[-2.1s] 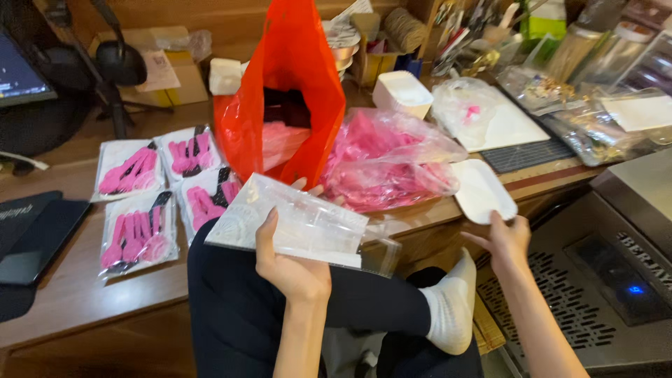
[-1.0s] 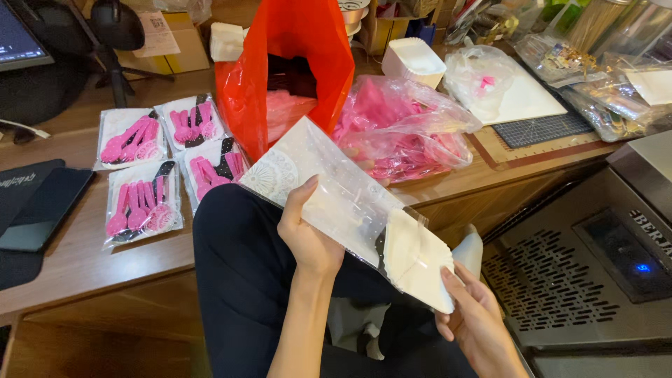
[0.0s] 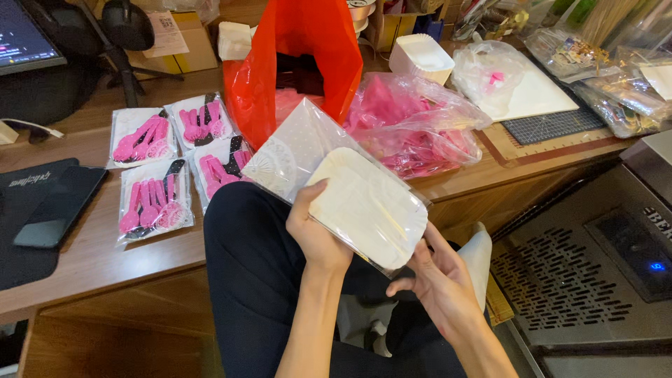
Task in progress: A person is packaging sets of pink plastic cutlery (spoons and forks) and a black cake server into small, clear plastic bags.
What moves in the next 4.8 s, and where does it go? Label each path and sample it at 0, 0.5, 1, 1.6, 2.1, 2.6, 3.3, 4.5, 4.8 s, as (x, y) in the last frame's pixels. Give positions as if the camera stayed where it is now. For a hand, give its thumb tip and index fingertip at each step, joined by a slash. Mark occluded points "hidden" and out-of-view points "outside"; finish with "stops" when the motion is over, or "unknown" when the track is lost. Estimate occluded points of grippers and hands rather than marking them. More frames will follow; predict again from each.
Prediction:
small clear plastic bag: (334, 186) (297, 185) (312, 192) (358, 200) (385, 200) (535, 183) (511, 149) (427, 104) (394, 120)
white paper plates: (368, 208) (320, 198) (331, 201) (353, 190) (377, 190) (532, 175) (507, 140) (432, 87) (384, 103)
left hand: (324, 188)/(342, 171) (276, 185)/(294, 158) (277, 181)/(298, 157) (333, 178)/(359, 169) (376, 186)/(382, 179) (321, 43)/(330, 47) (304, 91)/(299, 99) (393, 111)/(392, 106) (391, 107)/(397, 115)
right hand: (417, 250)/(405, 220) (379, 239)/(367, 209) (383, 246)/(367, 229) (389, 245)/(385, 237) (406, 263)/(407, 242) (542, 192)/(533, 199) (511, 160)/(500, 162) (424, 146)/(419, 156) (413, 161)/(401, 177)

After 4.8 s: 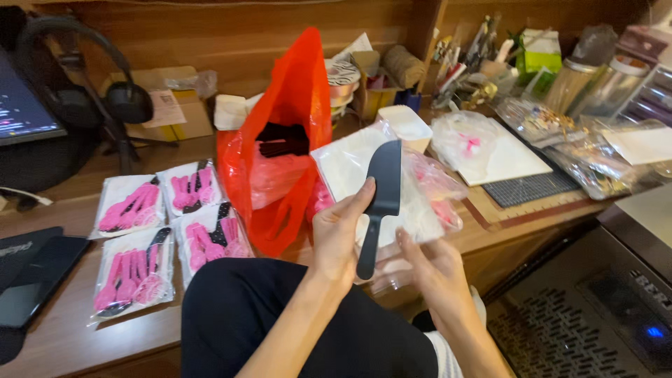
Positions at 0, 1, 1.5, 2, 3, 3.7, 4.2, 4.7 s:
small clear plastic bag: (378, 200) (376, 228) (381, 231) (393, 225) (406, 249) (375, 242) (381, 259) (376, 261)
white paper plates: (368, 184) (374, 216) (378, 220) (388, 217) (398, 233) (376, 234) (378, 241) (372, 243)
black cake server: (381, 200) (384, 231) (395, 251) (452, 315) (413, 272) (368, 242) (383, 234) (368, 230)
left hand: (374, 189)/(380, 196) (380, 216)/(376, 211) (384, 227)/(387, 210) (383, 229)/(394, 209) (384, 230)/(358, 185) (339, 195)/(372, 194) (335, 191)/(376, 182) (327, 194)/(364, 183)
right hand: (398, 237)/(387, 252) (396, 311)/(381, 266) (416, 282)/(389, 268) outside/(465, 364) (450, 297)/(412, 284) (377, 312)/(375, 258) (375, 303)/(375, 262) (371, 315)/(369, 298)

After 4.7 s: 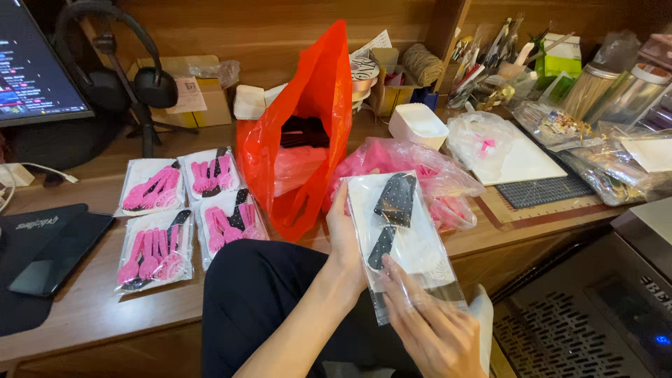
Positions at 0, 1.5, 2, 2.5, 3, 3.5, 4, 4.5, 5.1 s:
small clear plastic bag: (401, 242) (494, 271) (507, 212) (489, 203) stops
white paper plates: (397, 226) (491, 259) (504, 206) (489, 200) stops
black cake server: (392, 214) (483, 249) (502, 204) (483, 193) stops
large clear bag of pink cutlery: (401, 165) (401, 165) (414, 185) (395, 171) (392, 185) stops
bunch of pink plastic sporks: hidden hidden hidden hidden hidden hidden (407, 147) (417, 142) (461, 216)
left hand: (347, 184)/(383, 175) (457, 230)/(446, 250) (416, 187)/(438, 173) (381, 121)/(379, 116) (396, 129)/(397, 132) (381, 128)/(380, 138) (358, 117)/(353, 133) (341, 114)/(336, 99) (400, 237)/(393, 207)
right hand: (389, 297)/(388, 281) (507, 304)/(509, 311) (507, 223)/(502, 231) (483, 218)/(483, 238) (414, 170)/(413, 153) (412, 180)/(421, 177) (403, 163)/(409, 153) (418, 150)/(420, 151) (478, 217)/(468, 208)

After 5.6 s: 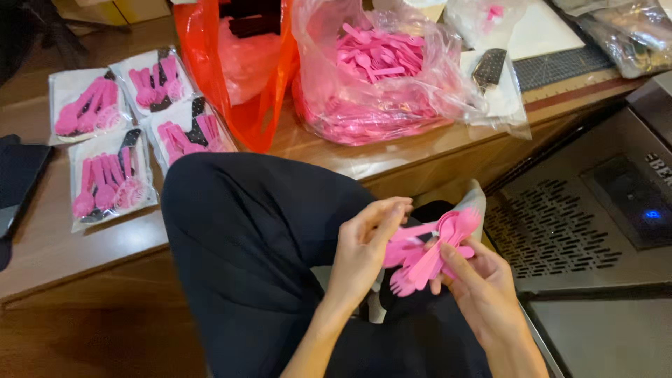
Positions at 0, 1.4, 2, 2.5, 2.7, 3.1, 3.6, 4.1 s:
bunch of pink plastic sporks: (430, 248) (398, 221) (404, 243) (403, 244) (401, 242) (397, 245) (446, 217) (462, 202)
stacked bunch of pink plastic sporks: hidden (367, 162) hidden hidden hidden (375, 184) (359, 199) (374, 218)
left hand: (401, 213)/(414, 209) (365, 169)/(357, 143) (412, 189)/(423, 192) (418, 203)/(415, 200) (420, 191)/(415, 190) (386, 157)/(389, 156) (338, 154)/(364, 156) (361, 175)/(382, 178)
right hand: (443, 251)/(431, 247) (404, 223)/(399, 210) (403, 242)/(398, 252) (402, 245)/(394, 246) (400, 242)/(393, 227) (400, 242)/(394, 227) (466, 213)/(459, 206) (486, 199)/(482, 185)

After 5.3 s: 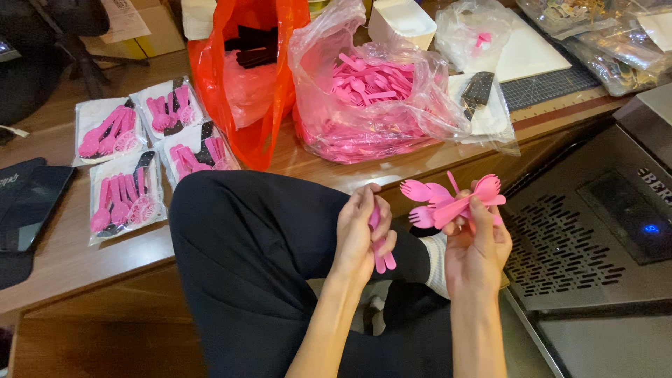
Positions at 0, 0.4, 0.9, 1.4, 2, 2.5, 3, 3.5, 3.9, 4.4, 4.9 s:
bunch of pink plastic sporks: (452, 204) (450, 199) (444, 198) (429, 194) (443, 193) (432, 197) (423, 200) (425, 204) (448, 204) (423, 208) (416, 208)
stacked bunch of pink plastic sporks: (378, 236) (382, 241) (374, 239) (370, 229) (360, 219) (366, 227) (359, 218) (355, 209) (349, 202) (368, 218) (377, 232)
left hand: (370, 192)/(381, 193) (414, 207)/(417, 218) (392, 200)/(398, 206) (374, 190)/(378, 199) (345, 189)/(347, 197) (343, 183)/(363, 184) (371, 182)/(384, 184) (385, 186)/(379, 199) (371, 182)/(360, 202) (366, 185)/(373, 176) (360, 186)/(380, 200)
right hand: (475, 204)/(473, 193) (466, 205)/(470, 195) (459, 204)/(465, 193) (443, 207)/(439, 198) (464, 205)/(461, 197) (447, 206)/(444, 196) (432, 210)/(429, 209) (438, 210)/(438, 196) (457, 209)/(455, 196) (436, 213)/(433, 197) (425, 214)/(422, 198)

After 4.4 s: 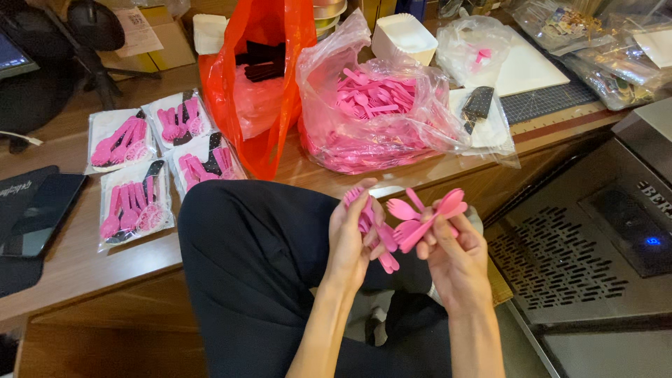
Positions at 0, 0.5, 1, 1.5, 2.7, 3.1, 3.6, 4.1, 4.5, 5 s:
bunch of pink plastic sporks: (425, 218) (418, 219) (422, 218) (423, 218) (416, 213) (448, 211) (428, 209) (444, 208) (425, 213) (412, 221)
stacked bunch of pink plastic sporks: (372, 228) (381, 242) (371, 234) (363, 231) (361, 227) (367, 231) (385, 238) (365, 226) stops
left hand: (369, 196)/(377, 187) (364, 196)/(383, 210) (399, 206)/(397, 232) (397, 204)/(389, 226) (359, 191)/(375, 192) (347, 195)/(361, 205) (399, 206)/(412, 217) (383, 201)/(392, 209) (364, 197)/(385, 212) (380, 198)/(383, 214)
right hand: (438, 224)/(435, 208) (427, 225)/(425, 209) (429, 226)/(427, 212) (432, 223)/(428, 211) (423, 217)/(418, 208) (457, 216)/(456, 205) (429, 219)/(428, 211) (450, 216)/(444, 204) (429, 217)/(417, 216) (407, 225)/(408, 229)

